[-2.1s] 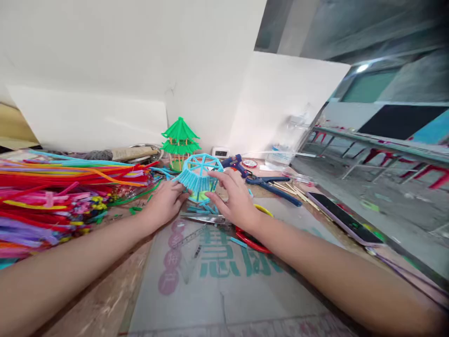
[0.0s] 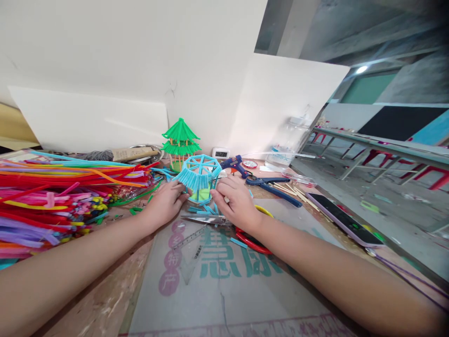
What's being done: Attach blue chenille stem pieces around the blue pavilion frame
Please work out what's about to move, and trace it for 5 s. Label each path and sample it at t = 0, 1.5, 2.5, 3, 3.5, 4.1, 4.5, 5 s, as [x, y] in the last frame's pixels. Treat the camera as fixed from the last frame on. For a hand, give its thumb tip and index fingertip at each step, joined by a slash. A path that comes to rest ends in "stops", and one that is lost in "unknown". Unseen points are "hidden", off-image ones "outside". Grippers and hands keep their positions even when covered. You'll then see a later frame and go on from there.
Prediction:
right hand: [211, 192]/[221, 203] [207, 195]/[208, 180] [209, 193]/[208, 179] [209, 195]/[206, 178] [207, 194]/[206, 176] [207, 195]/[206, 175] [207, 195]/[204, 177] [207, 196]/[205, 179]

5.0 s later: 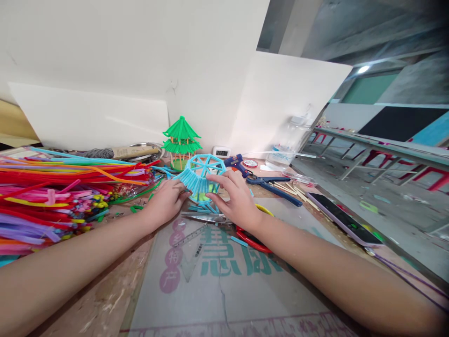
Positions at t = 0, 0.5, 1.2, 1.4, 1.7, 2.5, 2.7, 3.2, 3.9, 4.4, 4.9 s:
left hand: [187, 193]/[185, 198] [189, 193]/[186, 198] [185, 192]/[189, 193] [185, 192]/[192, 187] [185, 192]/[193, 184] [187, 190]/[185, 196] [188, 190]/[186, 196] [187, 190]/[185, 195] [187, 192]/[191, 191] [187, 192]/[193, 186] [186, 192]/[192, 187]
right hand: [208, 195]/[206, 178] [208, 196]/[206, 182] [215, 191]/[210, 182] [215, 193]/[211, 186] [213, 193]/[210, 186] [217, 188]/[212, 192] [216, 189]/[209, 189] [217, 189]/[211, 188] [216, 188]/[209, 181] [214, 189]/[211, 186] [214, 189]/[210, 188]

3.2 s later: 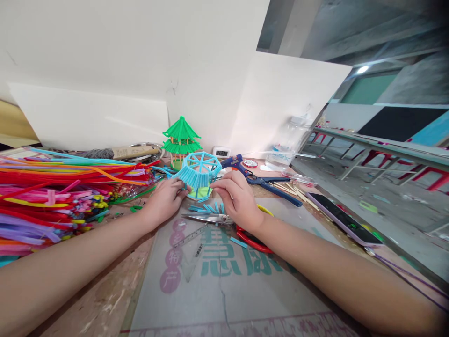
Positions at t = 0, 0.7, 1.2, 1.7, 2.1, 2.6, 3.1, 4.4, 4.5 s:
left hand: [187, 190]/[185, 196] [187, 192]/[191, 191] [187, 193]/[193, 186] [187, 193]/[192, 187] [187, 193]/[193, 187] [189, 191]/[185, 196] stops
right hand: [217, 189]/[211, 189] [216, 188]/[209, 181] [214, 189]/[211, 186] [214, 189]/[211, 188] [214, 189]/[210, 185] [217, 185]/[217, 191] [214, 186]/[220, 196] [211, 190]/[210, 191] [209, 192]/[211, 195]

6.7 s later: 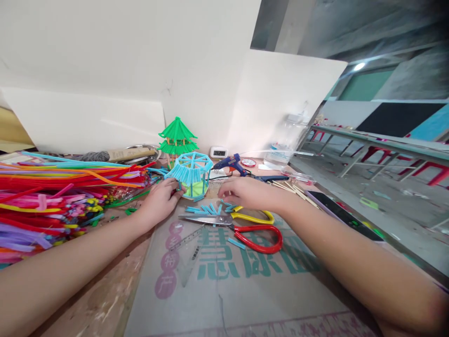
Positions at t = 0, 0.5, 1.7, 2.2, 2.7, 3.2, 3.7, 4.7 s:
left hand: [183, 190]/[180, 197] [180, 189]/[179, 194] [180, 190]/[181, 194] [180, 190]/[183, 193] [173, 158]/[170, 165] [202, 164]/[196, 169] [202, 166]/[193, 175] [199, 165]/[193, 172]
right hand: [226, 199]/[222, 200] [256, 184]/[258, 184] [235, 168]/[238, 167] [239, 176]/[241, 169] [216, 176]/[212, 184] [204, 177]/[196, 179] [199, 180]/[195, 187] [200, 176]/[194, 189]

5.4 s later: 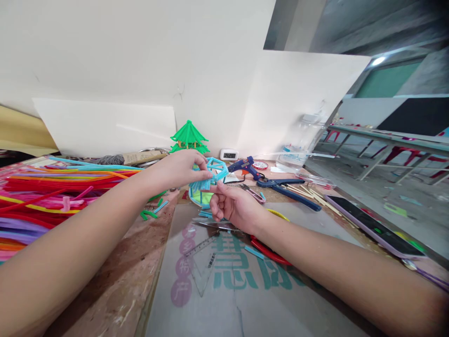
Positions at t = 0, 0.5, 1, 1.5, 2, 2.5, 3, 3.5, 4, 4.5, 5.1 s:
left hand: [214, 175]/[206, 179] [215, 171]/[206, 178] [214, 169]/[207, 178] [213, 166]/[209, 170] [210, 174]/[201, 177] [210, 176]/[202, 181] [206, 169]/[200, 180] [207, 177]/[203, 180] [197, 158]/[197, 159] [188, 202]/[186, 203] [201, 201]/[198, 201]
right hand: [215, 181]/[204, 193] [218, 179]/[209, 190] [217, 180]/[206, 191] [217, 179]/[204, 191] [224, 173]/[211, 198] [228, 172]/[213, 195] [226, 173]/[212, 194] [225, 174]/[215, 191] [221, 175]/[226, 195] [247, 203]/[245, 205] [238, 199]/[237, 200]

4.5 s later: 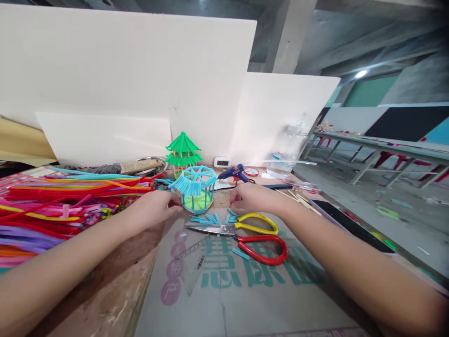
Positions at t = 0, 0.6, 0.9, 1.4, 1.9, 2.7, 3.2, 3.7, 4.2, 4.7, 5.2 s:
dark blue hot glue gun: [235, 172] [235, 172] [235, 172] [235, 173] [236, 172] [246, 189] [240, 196] stops
left hand: [181, 207]/[179, 209] [192, 206]/[190, 207] [188, 204]/[182, 205] [185, 206]/[183, 195] [190, 204]/[187, 206] [187, 202]/[182, 208] [186, 203]/[185, 205] stops
right hand: [235, 207]/[233, 209] [227, 204]/[227, 205] [248, 179]/[256, 185] [248, 186]/[246, 177] [235, 180]/[237, 179] [235, 197]/[231, 201] [231, 204]/[231, 203] [230, 206]/[235, 205] [230, 206]/[236, 206] [231, 205]/[233, 205] [231, 206]/[232, 205]

